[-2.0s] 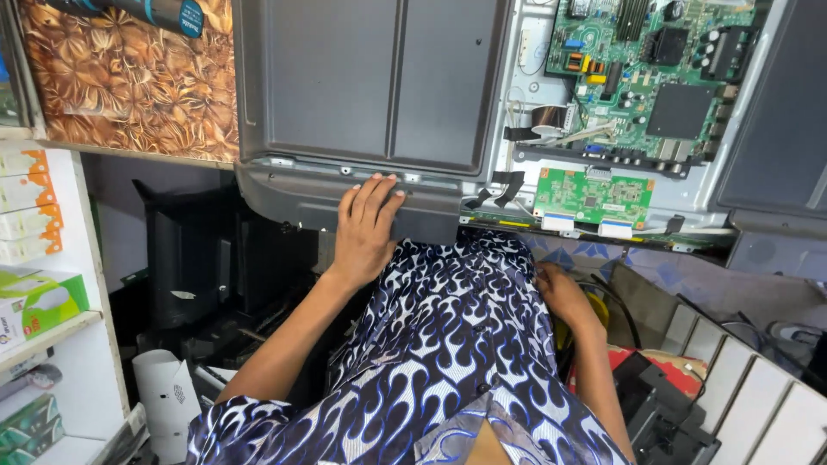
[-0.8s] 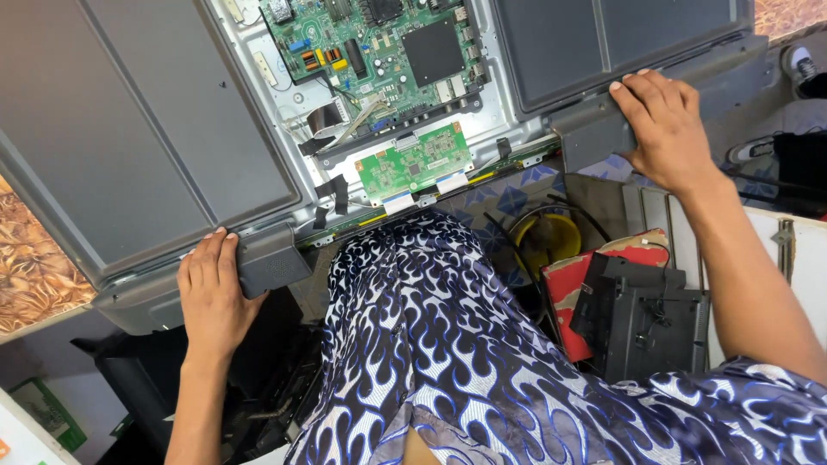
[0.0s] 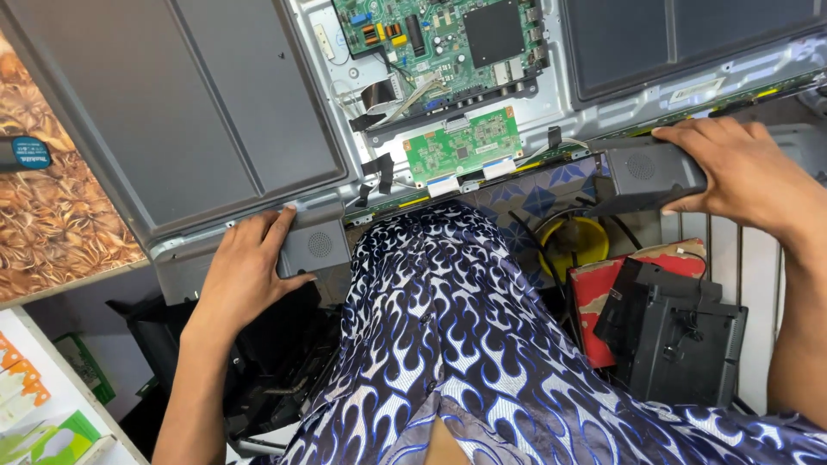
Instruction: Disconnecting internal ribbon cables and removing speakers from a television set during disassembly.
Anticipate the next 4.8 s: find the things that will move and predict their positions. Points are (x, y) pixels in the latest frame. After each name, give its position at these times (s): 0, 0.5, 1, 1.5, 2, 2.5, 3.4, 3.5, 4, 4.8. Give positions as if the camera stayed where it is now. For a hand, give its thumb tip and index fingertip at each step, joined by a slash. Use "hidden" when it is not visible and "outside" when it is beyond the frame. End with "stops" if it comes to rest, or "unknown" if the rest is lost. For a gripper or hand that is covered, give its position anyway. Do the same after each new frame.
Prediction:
long grey speaker housing: (252, 256) (212, 180) (216, 123) (214, 117) (222, 128) (222, 130) (218, 123) (217, 124) (217, 122) (210, 124)
long grey speaker housing: (711, 168) (692, 57) (665, 57) (669, 46) stops
thin white speaker wire: (543, 152) (543, 152) (543, 152) (546, 141) (553, 131) (544, 152) (544, 141) (543, 138) (548, 151) (539, 141)
left hand: (311, 279)/(290, 208) (278, 223)/(284, 147) (252, 161)/(293, 118) (290, 198)/(298, 131) (307, 202)/(306, 153) (307, 206)/(301, 162) (304, 204)/(305, 163) (304, 203)/(303, 163) (296, 209)/(316, 162) (518, 171)/(527, 150)
right hand: (666, 216)/(659, 134) (699, 93)/(656, 27) (720, 85)/(696, 0) (538, 137)/(562, 136) (555, 140)/(558, 146) (560, 154)/(558, 159) (550, 141)/(554, 141) (549, 142)/(552, 141) (559, 153)/(563, 151) (546, 145)/(550, 143)

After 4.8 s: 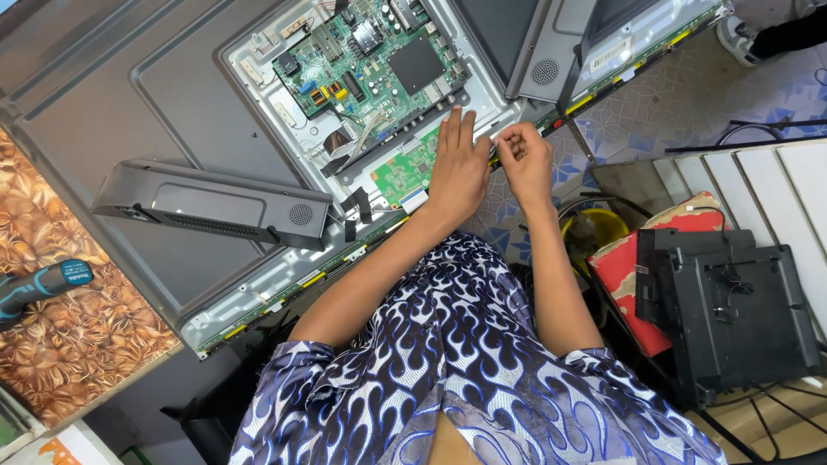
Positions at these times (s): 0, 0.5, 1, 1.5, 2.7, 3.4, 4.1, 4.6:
left hand: (483, 168)/(481, 147) (503, 154)/(491, 142) (505, 149)/(489, 130) (489, 154)/(489, 127) (483, 141)/(487, 124) (504, 178)/(502, 162) (347, 253)/(337, 240) (355, 239)/(347, 238)
right hand: (499, 138)/(501, 136) (506, 142)/(511, 142) (512, 146)/(516, 146) (521, 135)/(511, 144) (507, 142)/(512, 147) (500, 140)/(495, 133) (441, 195)/(428, 199) (382, 253)/(368, 248)

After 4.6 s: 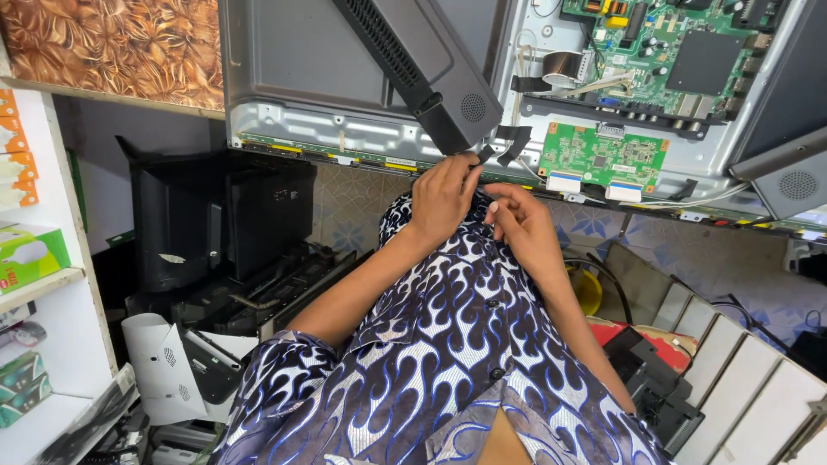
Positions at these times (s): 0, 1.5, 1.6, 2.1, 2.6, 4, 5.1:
left hand: (481, 169)/(475, 162) (482, 165)/(482, 170) (481, 165)/(481, 169) (480, 183)/(477, 185) (474, 189)/(461, 199) (232, 139)/(228, 132) (281, 152)/(281, 145)
right hand: (498, 205)/(486, 188) (518, 249)/(503, 234) (521, 249)/(507, 234) (538, 243)/(527, 225) (521, 247)/(509, 231) (312, 242)/(315, 225) (338, 157)/(342, 139)

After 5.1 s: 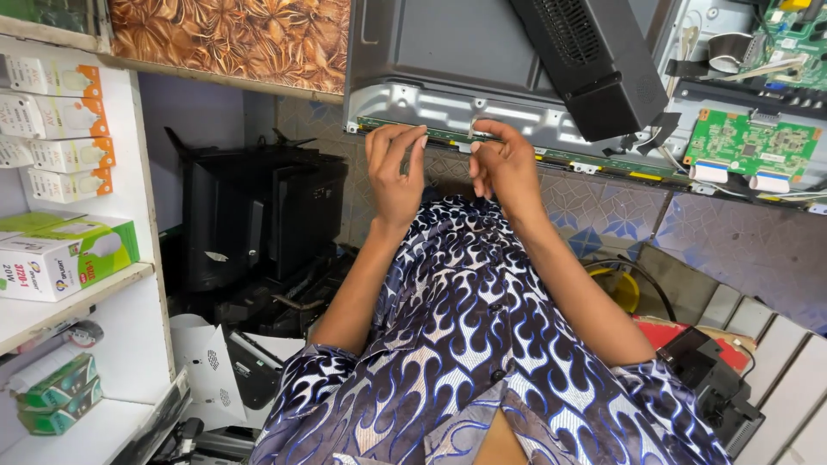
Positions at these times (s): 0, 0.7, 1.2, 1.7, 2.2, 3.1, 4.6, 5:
small green circuit board: (752, 145) (752, 145) (752, 145) (752, 145) (752, 145) (752, 145) (735, 145) (749, 143)
small metal clip: (474, 129) (473, 124) (472, 113) (471, 101) (470, 88) (459, 52) (457, 63) (457, 63)
left hand: (423, 137)/(426, 129) (450, 124)/(466, 115) (432, 129)/(462, 129) (450, 136)/(463, 141) (479, 91)/(471, 96) (467, 37)/(474, 47) (648, 203)/(621, 213) (696, 200)/(668, 198)
right hand: (476, 144)/(476, 126) (450, 172)/(443, 164) (509, 228)/(501, 229) (527, 234)/(519, 224) (565, 224)/(561, 217) (693, 183)/(702, 176) (773, 123)/(802, 128) (795, 97)/(820, 122)

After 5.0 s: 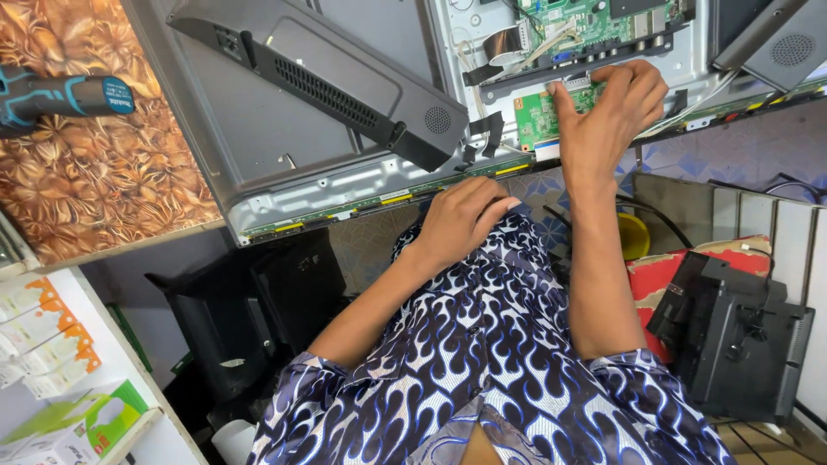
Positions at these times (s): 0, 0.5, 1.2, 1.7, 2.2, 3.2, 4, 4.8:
left hand: (514, 203)/(500, 205) (536, 143)/(520, 100) (535, 150)/(524, 101) (525, 152)/(523, 106) (516, 111)/(538, 102) (541, 104)/(583, 88) (536, 100)/(581, 97) (555, 92)/(568, 90)
right hand: (555, 78)/(600, 81) (558, 83)/(599, 82) (561, 83)/(591, 81) (608, 96)/(651, 86) (620, 110)/(634, 106) (622, 111)/(636, 114) (622, 115)/(633, 114) (617, 109)/(632, 83)

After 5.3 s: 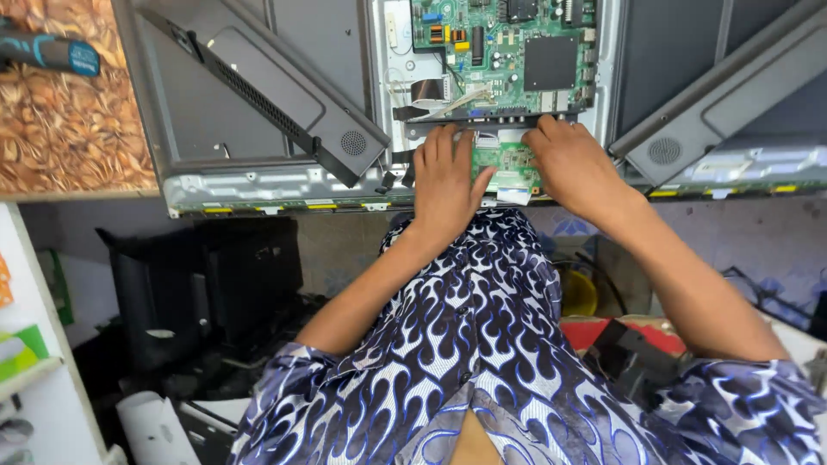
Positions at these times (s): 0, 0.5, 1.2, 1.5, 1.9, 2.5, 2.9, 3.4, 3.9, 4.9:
small green circuit board: (491, 165) (497, 167) (494, 168) (492, 168) (489, 168) (488, 168) (489, 168) (492, 166) (480, 163) (473, 167)
left hand: (495, 167)/(469, 135) (474, 150)/(440, 141) (448, 150)/(441, 163) (444, 151)/(439, 156) (441, 153)/(437, 159) (440, 159)/(439, 165) (437, 166)/(434, 167) (435, 162)/(425, 155) (544, 172)/(538, 140) (545, 186)/(538, 153)
right hand: (535, 162)/(532, 146) (557, 145)/(517, 139) (504, 132)/(487, 134) (495, 136)/(474, 137) (496, 134)/(490, 131) (499, 131)/(486, 136) (499, 128)/(483, 133) (502, 127)/(485, 130) (499, 124)/(476, 134) (496, 130)/(484, 132)

